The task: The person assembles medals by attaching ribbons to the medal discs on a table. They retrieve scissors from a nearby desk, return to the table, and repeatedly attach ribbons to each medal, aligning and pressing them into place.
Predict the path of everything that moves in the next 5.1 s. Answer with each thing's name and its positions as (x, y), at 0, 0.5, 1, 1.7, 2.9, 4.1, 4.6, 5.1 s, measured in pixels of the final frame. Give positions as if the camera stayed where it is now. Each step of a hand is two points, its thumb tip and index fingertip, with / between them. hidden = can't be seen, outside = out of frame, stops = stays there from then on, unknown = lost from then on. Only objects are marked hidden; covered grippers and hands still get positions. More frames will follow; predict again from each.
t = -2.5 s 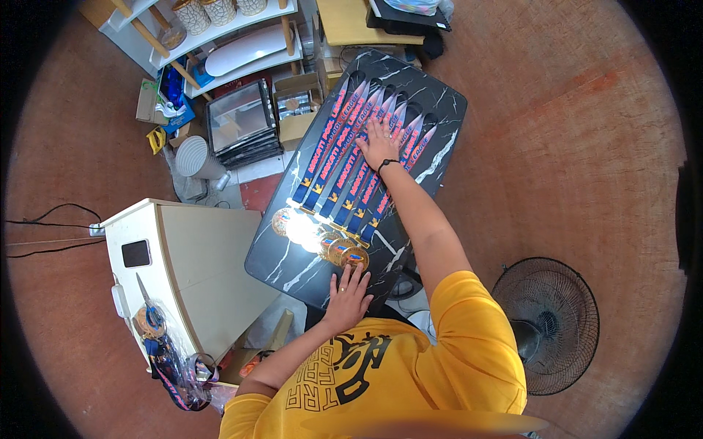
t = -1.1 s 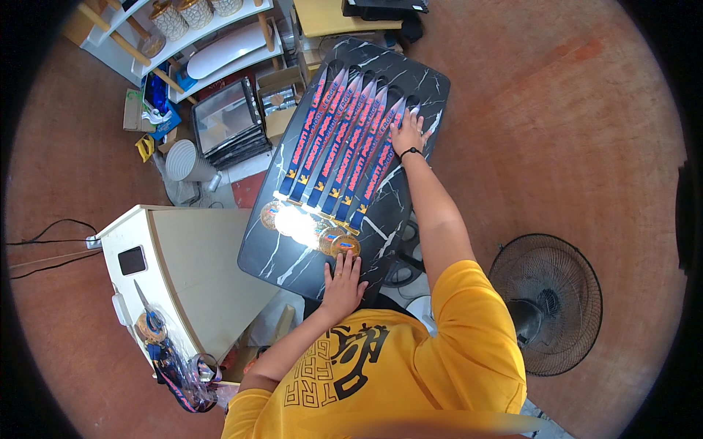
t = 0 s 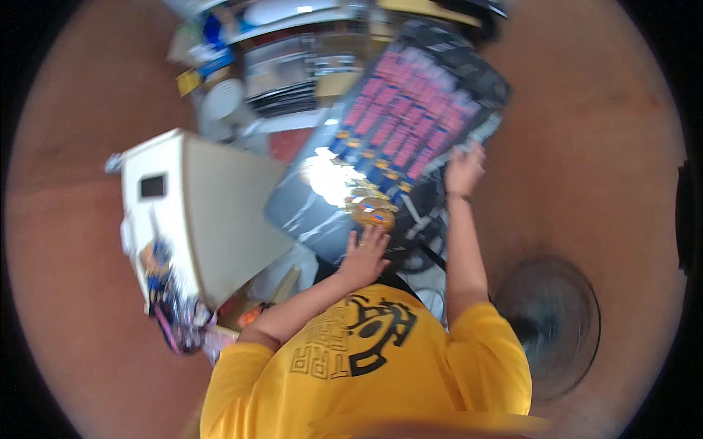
gold medal with blue and pink lanyard: (163, 299) (163, 299) (161, 299) (138, 316) (158, 286) (89, 320) (59, 360) (259, 343)
left hand: (387, 262)/(385, 237) (233, 229)/(216, 218) (157, 299)/(155, 297) (132, 322)/(131, 317) (169, 280)/(158, 275) (83, 338)/(78, 341) unknown
right hand: (457, 150)/(474, 140) (406, 206)/(412, 184) (402, 196)/(401, 178) (402, 202)/(400, 187) (393, 207)/(391, 195) (377, 206)/(374, 193) (334, 228)/(327, 209) (268, 339)/(243, 316)

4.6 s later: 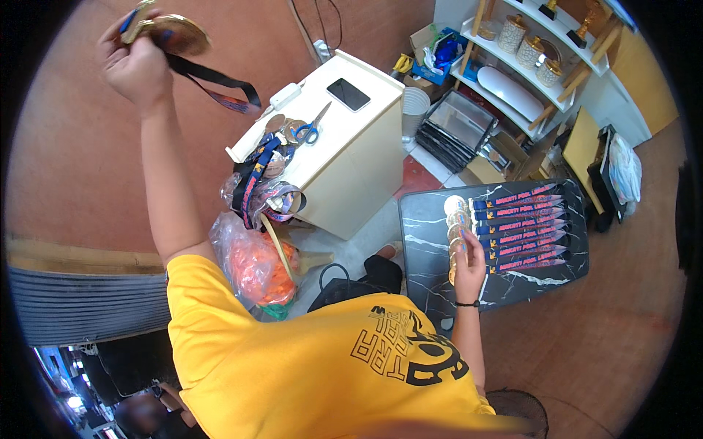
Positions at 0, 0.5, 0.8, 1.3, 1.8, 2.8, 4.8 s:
gold medal with blue and pink lanyard: (179, 44) (463, 247) (479, 256) (503, 289) (503, 297) (489, 294) (498, 286)
left hand: (143, 32)/(133, 21) (462, 191)/(490, 191) (486, 194)/(485, 184) (465, 279)/(459, 278) (436, 280)/(436, 275) (439, 304)/(438, 302) (429, 261)/(430, 248)
right hand: (458, 248)/(465, 233) (480, 247)/(460, 224) (496, 250)/(485, 222) (554, 294)/(555, 279) (581, 295)/(575, 291) (529, 288)/(535, 292) (440, 296)/(458, 293)

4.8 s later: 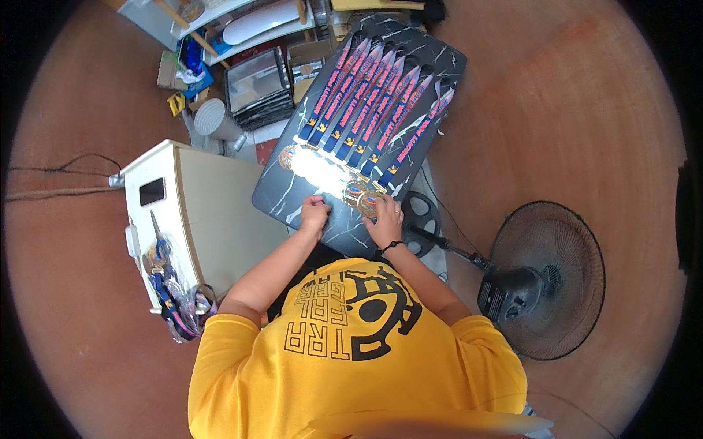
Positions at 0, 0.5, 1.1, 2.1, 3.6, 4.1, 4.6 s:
left hand: (329, 208)/(320, 198) (278, 174)/(277, 156) (293, 183)/(298, 157) (308, 197)/(317, 169) (341, 223)/(355, 201) (346, 227)/(362, 206) (350, 229)/(368, 210)
right hand: (367, 220)/(376, 202) (367, 217)/(379, 198) (366, 213)/(381, 195) (339, 212)/(351, 189) (357, 220)/(376, 200) (386, 184)/(392, 182) (388, 187)/(389, 187)

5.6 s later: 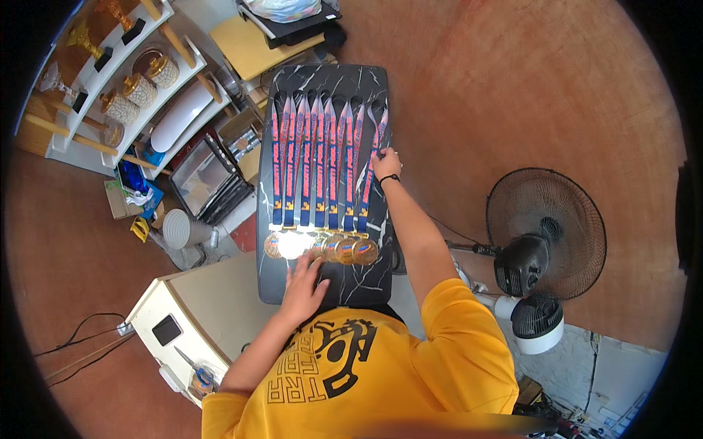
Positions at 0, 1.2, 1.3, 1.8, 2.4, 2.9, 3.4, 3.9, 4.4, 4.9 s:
left hand: (326, 284)/(319, 259) (330, 293)/(329, 271) (354, 294)/(357, 272) (368, 284)/(369, 262) stops
right hand: (373, 156)/(383, 152) (372, 144)/(368, 138) (372, 146)/(367, 138) (368, 163)/(363, 151) (367, 164)/(361, 156) (369, 162)/(367, 160) (362, 155)/(376, 156) (367, 182)/(372, 183) (368, 182)/(376, 174) (372, 148)/(383, 130)

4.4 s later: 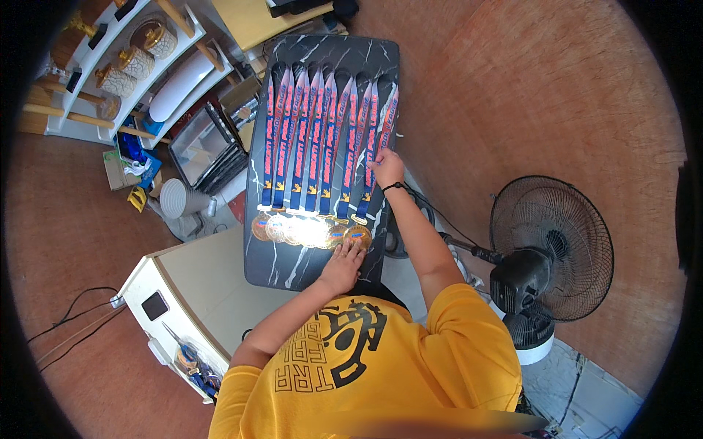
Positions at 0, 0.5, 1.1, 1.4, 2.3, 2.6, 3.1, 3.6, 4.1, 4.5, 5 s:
right hand: (369, 165)/(379, 157) (376, 128)/(390, 110) (374, 118)/(382, 99) (372, 159)/(375, 151) (366, 218)/(368, 217) (364, 219)/(367, 216) (371, 178)/(376, 179) (368, 152)/(380, 154) (381, 108)/(387, 110) (381, 106)/(387, 108) (362, 183)/(373, 178)

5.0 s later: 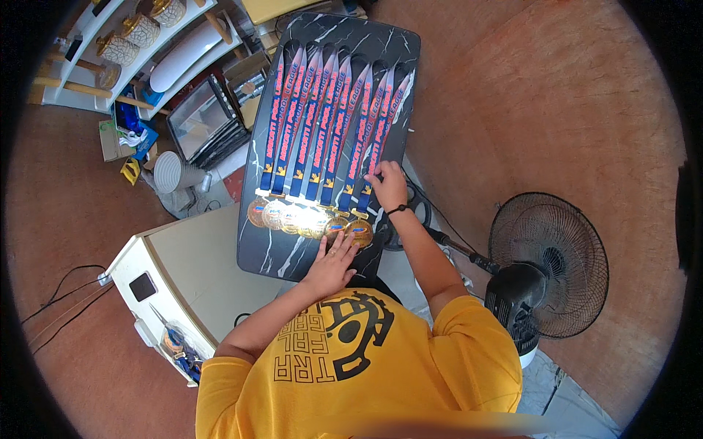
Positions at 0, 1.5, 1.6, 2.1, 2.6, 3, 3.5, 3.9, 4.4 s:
left hand: (352, 271)/(356, 243) (357, 275)/(365, 249) (357, 275)/(365, 249) (357, 267)/(362, 241) (347, 246)/(344, 216) (347, 246)/(344, 216) (348, 266)/(354, 239) stops
right hand: (367, 175)/(379, 171) (365, 206)/(368, 203) (365, 206)/(368, 204) (364, 207)/(367, 205) (365, 208)/(367, 205) stops

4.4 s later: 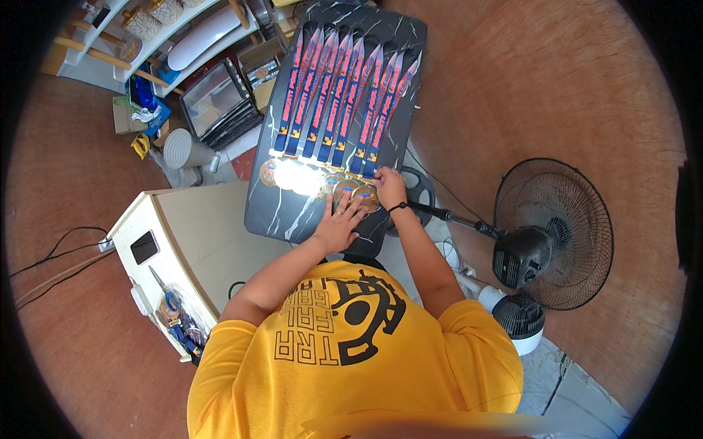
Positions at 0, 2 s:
left hand: (355, 236)/(364, 210) (331, 237)/(324, 213)

